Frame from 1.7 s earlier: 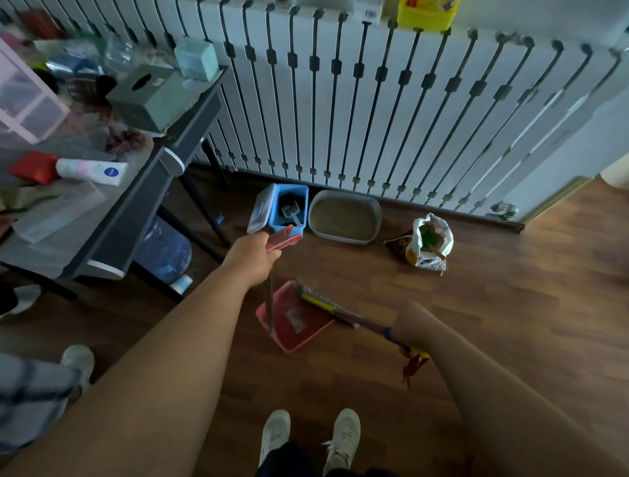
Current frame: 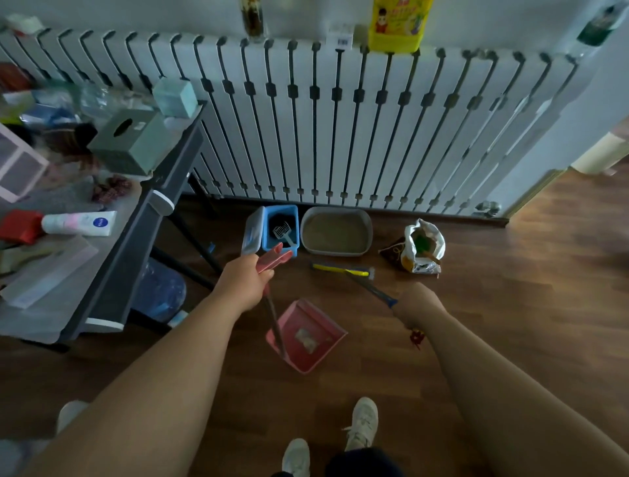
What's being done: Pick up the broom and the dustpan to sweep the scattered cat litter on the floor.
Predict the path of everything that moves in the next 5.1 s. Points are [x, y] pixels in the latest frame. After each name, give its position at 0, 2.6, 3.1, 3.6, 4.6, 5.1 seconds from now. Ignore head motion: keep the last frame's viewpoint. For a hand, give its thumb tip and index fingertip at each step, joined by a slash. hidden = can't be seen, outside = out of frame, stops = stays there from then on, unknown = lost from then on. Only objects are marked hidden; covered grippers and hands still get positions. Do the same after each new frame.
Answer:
red long-handled dustpan: [303, 336] [351, 303] [353, 305] [348, 305] [264, 341] [250, 355]
broom with yellow head: [346, 272] [403, 259] [416, 260] [394, 278] [325, 315] [279, 340]
left hand: [272, 268]/[267, 272] [322, 242]/[315, 246] [326, 242]/[317, 243] [326, 240]/[318, 243] [238, 283]/[234, 288] [237, 284]/[230, 290]
right hand: [398, 308]/[401, 312] [450, 271]/[453, 279] [461, 280]/[466, 283] [431, 303]/[433, 304] unknown

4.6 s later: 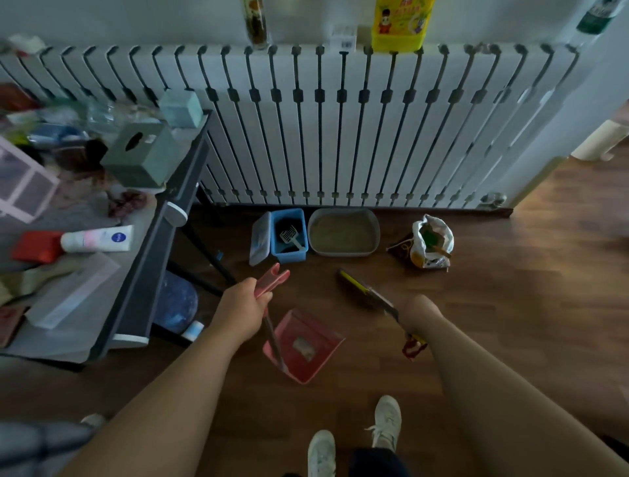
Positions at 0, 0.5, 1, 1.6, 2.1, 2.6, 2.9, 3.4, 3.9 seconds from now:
red long-handled dustpan: [301, 345] [287, 360] [328, 351] [440, 362] [549, 395] [623, 400] outside [624, 314] [628, 325]
broom with yellow head: [356, 316] [315, 343] [374, 329] [498, 375] outside outside outside outside outside
left hand: [270, 288]/[265, 294] [269, 289]/[261, 296] [323, 279]/[315, 284] [459, 288]/[448, 288] [590, 310]/[578, 308] outside outside outside outside

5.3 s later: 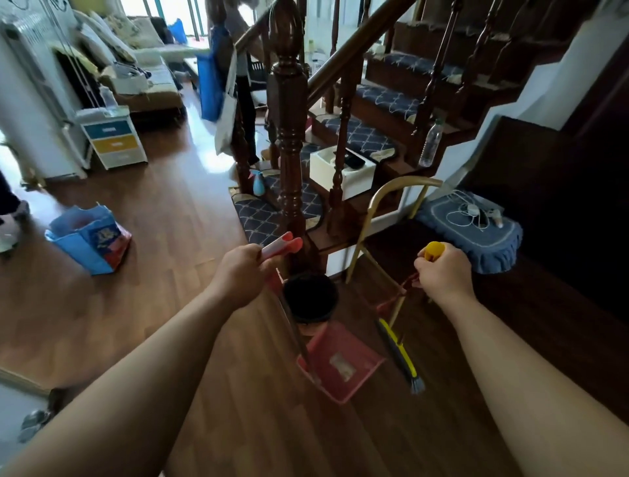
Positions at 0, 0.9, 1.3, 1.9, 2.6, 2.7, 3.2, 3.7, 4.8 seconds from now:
red long-handled dustpan: [338, 362] [306, 328] [305, 307] [306, 290] [279, 289] [280, 289] [281, 287] [289, 291] [335, 356]
broom with yellow head: [400, 351] [360, 381] [346, 378] [334, 367] [312, 364] [309, 362] [305, 365] [313, 373] [389, 423]
left hand: [279, 255]/[271, 267] [180, 244]/[184, 264] [160, 281]/[171, 296] [167, 308]/[174, 316] [167, 362]/[187, 346] [166, 361]/[184, 345] [158, 353]/[181, 342] [170, 310]/[187, 317] [304, 253]/[297, 262]
right hand: [420, 256]/[420, 255] [380, 267]/[382, 267] [364, 269]/[364, 270] [356, 265]/[357, 266] [331, 260]/[331, 261] [327, 261]/[328, 262] [323, 261]/[325, 262] [333, 262]/[335, 264] [441, 300]/[445, 298]

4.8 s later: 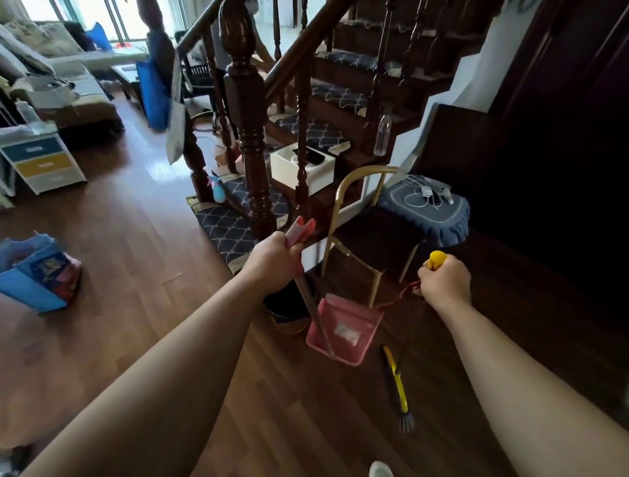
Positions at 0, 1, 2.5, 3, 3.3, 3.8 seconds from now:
red long-handled dustpan: [343, 330] [375, 290] [346, 231] [358, 228] [362, 224] [365, 225]
broom with yellow head: [397, 383] [413, 276] [350, 198] [366, 189] [370, 187] [372, 189]
left hand: [299, 242]/[293, 251] [365, 222]/[363, 228] [364, 193]/[348, 196] [370, 183]/[353, 192] [372, 185]/[353, 193] [372, 188]/[356, 193]
right hand: [424, 266]/[427, 264] [424, 191]/[426, 193] [367, 143]/[368, 144] [365, 142]/[366, 144] [368, 146]/[370, 147] [372, 146]/[374, 146]

